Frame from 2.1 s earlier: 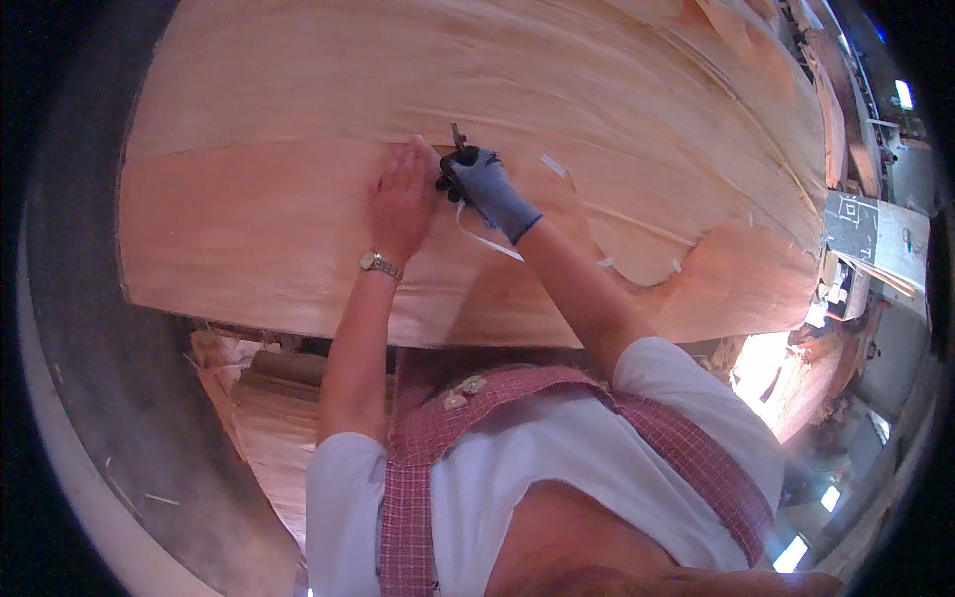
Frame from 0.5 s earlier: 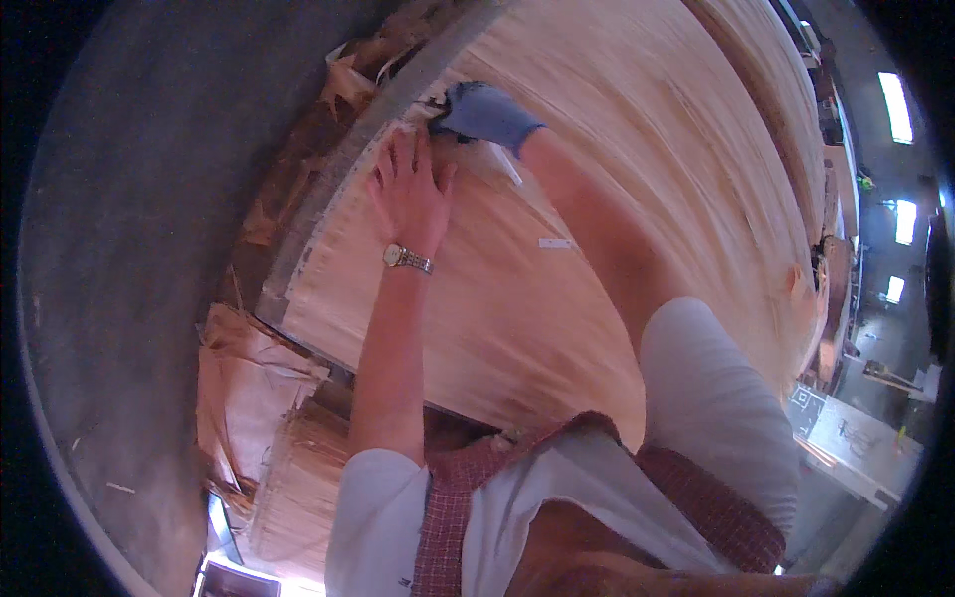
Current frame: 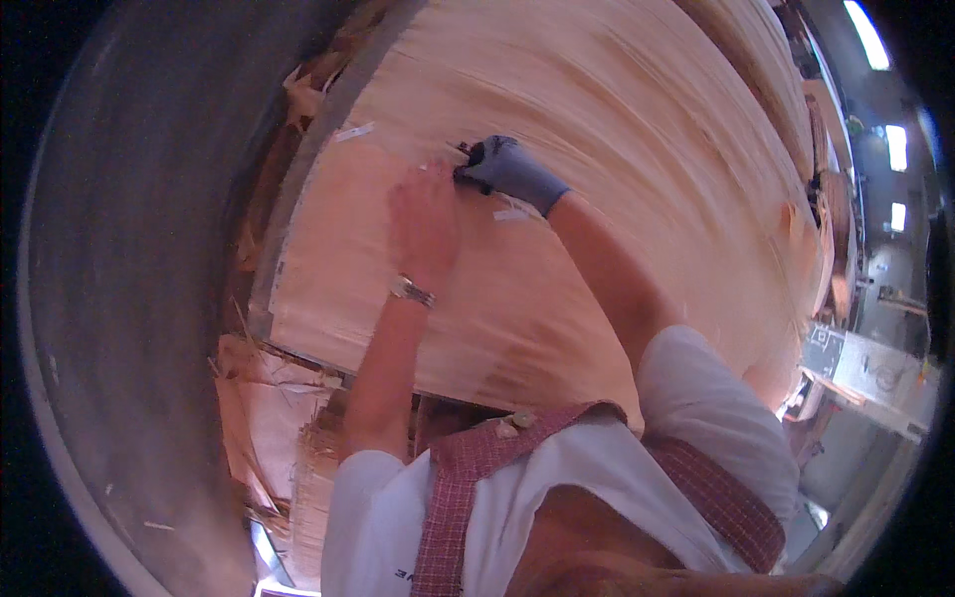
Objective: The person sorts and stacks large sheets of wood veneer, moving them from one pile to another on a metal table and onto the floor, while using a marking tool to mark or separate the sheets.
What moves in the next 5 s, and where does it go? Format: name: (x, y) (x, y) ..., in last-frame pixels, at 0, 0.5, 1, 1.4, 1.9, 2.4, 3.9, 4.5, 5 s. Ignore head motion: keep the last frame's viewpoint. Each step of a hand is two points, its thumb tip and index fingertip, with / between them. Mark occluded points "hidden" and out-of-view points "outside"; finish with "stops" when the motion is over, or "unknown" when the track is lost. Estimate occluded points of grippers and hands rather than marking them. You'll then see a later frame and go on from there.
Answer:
small black cutting tool: (469, 161) (578, 297) (719, 405) (729, 378) (773, 360) (755, 433) (801, 348) (803, 325) (809, 316)
white tape strip: (518, 206) (566, 290) (722, 392) hidden hidden hidden hidden hidden hidden
large patched veneer sheet: (612, 187) (612, 187) (612, 187) (612, 187) (612, 187) (612, 187) (801, 349) (813, 297) (812, 294)
long veneer offcut strip: hidden hidden hidden hidden hidden hidden hidden (775, 373) (779, 351)
long bamboo stick: (773, 258) (773, 258) (773, 258) (773, 258) (773, 258) (773, 258) (809, 343) hidden hidden
left hand: (414, 181)/(400, 152) (445, 209)/(430, 175) (683, 362)/(698, 344) (729, 383)/(740, 375) (758, 381)/(768, 371) (771, 366)/(778, 356) (763, 421)/(761, 425) (805, 305)/(803, 302) (800, 316)/(797, 326)
right hand: (463, 173)/(474, 172) (580, 309)/(573, 294) (721, 404)/(717, 401) (732, 375)/(727, 374) (772, 360)/(774, 360) (757, 433)/(755, 427) (799, 351)/(803, 344) (803, 331)/(803, 326) (808, 316)/(811, 312)

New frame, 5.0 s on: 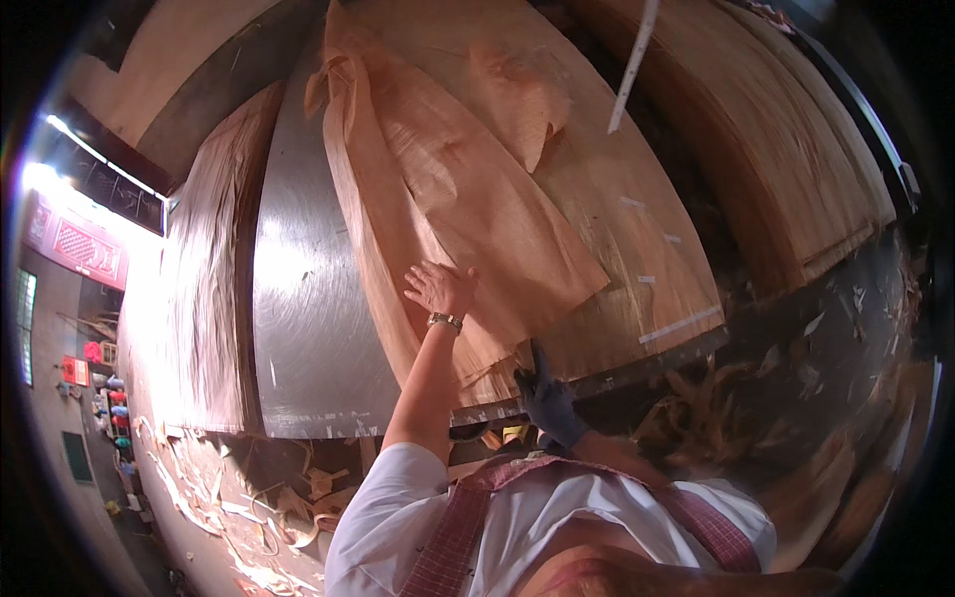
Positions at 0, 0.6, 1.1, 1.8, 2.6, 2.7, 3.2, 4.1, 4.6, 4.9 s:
small black cutting tool: (516, 361) (547, 326) (615, 327) (772, 321) (869, 214) (875, 211) (878, 197) (870, 205) hidden hidden
large patched veneer sheet: (507, 216) (495, 205) (509, 191) (674, 170) (794, 123) (804, 123) (833, 129) (821, 131) (810, 151) (812, 167)
long veneer offcut strip: (373, 254) (362, 255) (313, 247) (451, 63) stops
left hand: (463, 270)/(434, 263) (322, 302)/(327, 308) (288, 348)/(284, 356) (427, 331)/(421, 349) (705, 256)/(691, 240) (708, 233)/(697, 219) (775, 203)/(767, 201) (788, 230)/(785, 230) (794, 236)/(785, 240) (803, 236)/(792, 245)
right hand: (524, 385)/(529, 359) (538, 318)/(536, 325) (603, 310)/(608, 321) (778, 282)/(778, 294) (867, 203)/(866, 213) (872, 201)/(872, 209) (876, 190)/(875, 194) (870, 200)/(867, 201) (864, 218)/(863, 211) (862, 221)/(861, 216)

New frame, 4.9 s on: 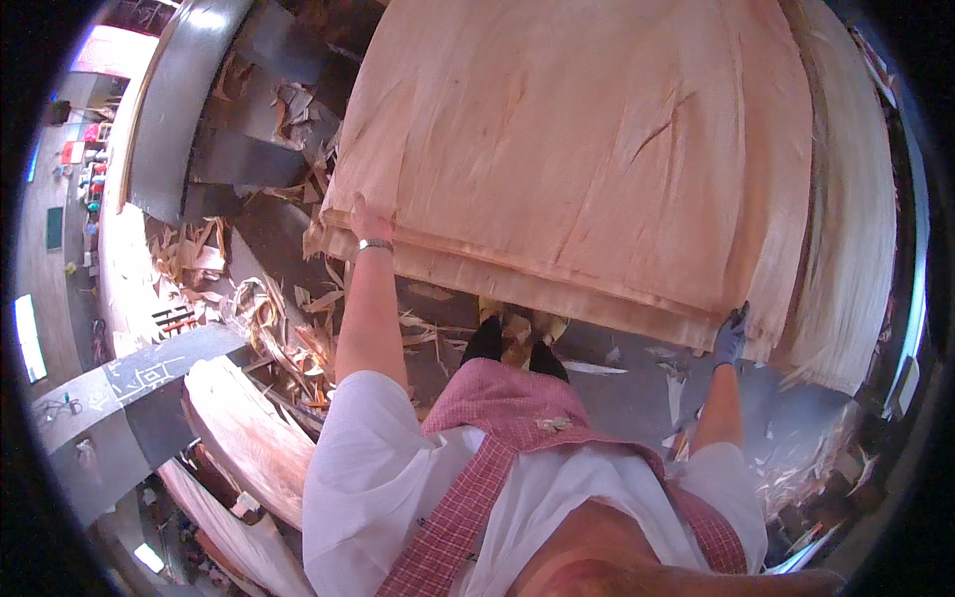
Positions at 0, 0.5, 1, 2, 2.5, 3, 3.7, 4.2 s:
small black cutting tool: hidden hidden hidden hidden (727, 325) (719, 322) (731, 420) (762, 253)
large patched veneer sheet: (575, 97) (562, 108) (549, 117) (563, 138) (589, 163) (616, 164) (668, 107) (609, 58)
long bamboo stick: hidden hidden hidden hidden hidden hidden (752, 382) (777, 104)
left hand: (362, 188)/(365, 192) (325, 196)/(336, 194) (320, 204)/(324, 209) (329, 208)/(317, 215) (337, 203)/(315, 208) (452, 244)/(435, 203) (524, 252)/(511, 203) (502, 232)/(490, 194)
right hand: (736, 313)/(748, 305) (748, 318)/(760, 307) (750, 314)/(760, 307) (734, 321)/(748, 312) (729, 321)/(741, 316) (721, 317)/(732, 314) (736, 412)/(729, 417) (766, 243)/(755, 257)

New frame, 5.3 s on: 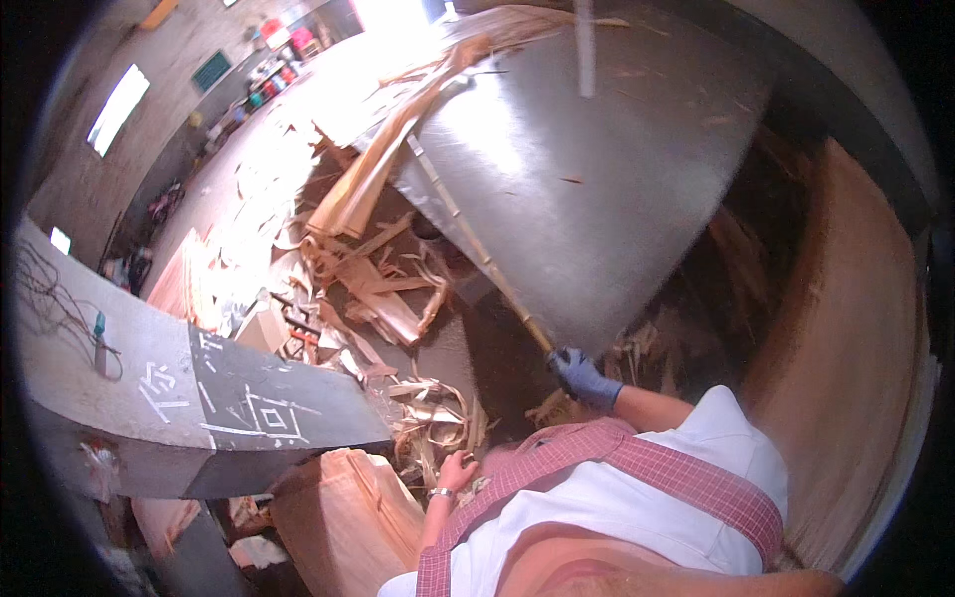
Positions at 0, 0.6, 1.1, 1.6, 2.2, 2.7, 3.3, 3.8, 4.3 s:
small black cutting tool: (555, 363) (395, 231) hidden hidden hidden (329, 112) hidden hidden hidden
long veneer offcut strip: (395, 134) (236, 222) (214, 210) (213, 162) hidden hidden hidden hidden hidden
long bamboo stick: (477, 251) (310, 224) (279, 176) (369, 44) (377, 64) (362, 80) (399, 82) stops
left hand: (478, 462)/(467, 450) (330, 297)/(331, 296) (271, 184)/(287, 192) (279, 91)/(289, 89) (296, 112)/(300, 114) (335, 99)/(340, 107) (355, 119)/(355, 116) stops
right hand: (552, 355)/(554, 363) (390, 234)/(398, 231) (349, 132)/(353, 132) outside (351, 114)/(355, 120) (329, 109)/(333, 113) (427, 103)/(431, 105) (387, 117)/(393, 116) (394, 106)/(401, 106)

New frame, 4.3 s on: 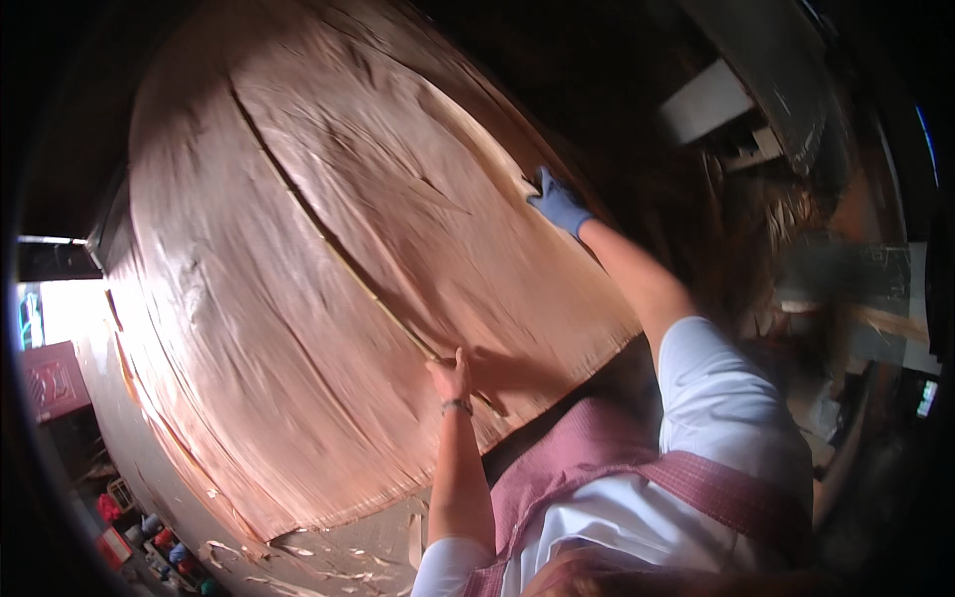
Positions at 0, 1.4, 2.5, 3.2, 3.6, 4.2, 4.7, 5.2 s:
large wrinkled veneer sheet: (366, 261) (390, 239) (424, 154) (688, 60) (691, 23) (696, 7) (703, 12) (720, 12)
left hand: (458, 352)/(446, 360) (506, 468)/(521, 465) (556, 415)/(568, 411) (649, 259)/(643, 274) (658, 176)/(664, 182) (739, 111)/(740, 113) (769, 132)/(770, 136) (773, 133)/(775, 135)
right hand: (527, 198)/(536, 178) (493, 414)/(509, 399) (702, 184)/(704, 179) (859, 193)/(857, 190) (854, 132)/(852, 132) (815, 91)/(812, 90) (823, 87)/(822, 89) (830, 101)/(830, 94)

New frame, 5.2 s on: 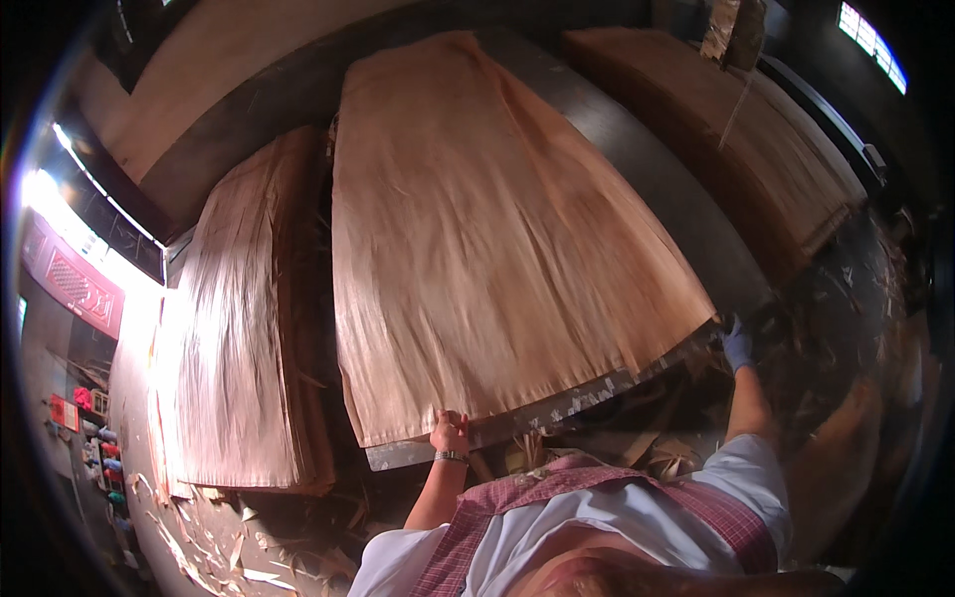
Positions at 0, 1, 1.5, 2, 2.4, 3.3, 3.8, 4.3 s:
long bamboo stick: hidden (689, 217) (655, 211) (667, 198) (659, 216) (668, 229) (673, 248) (647, 222)
large wrinkled veneer sheet: (485, 246) (540, 234) (535, 235) (540, 229) (525, 267) (562, 247) (562, 246) (513, 247)
left hand: (438, 411)/(442, 414) (414, 417)/(422, 426) (438, 411)/(443, 419) (449, 405)/(459, 414) (450, 410)/(457, 421) (427, 417)/(440, 427) (425, 420)/(438, 432) (463, 403)/(434, 391)
right hand: (716, 330)/(728, 314) (724, 296)/(733, 285) (700, 304)/(713, 293) (704, 286)/(716, 274) (696, 300)/(714, 285) (689, 309)/(715, 293) (683, 313)/(703, 298) (690, 313)/(702, 307)

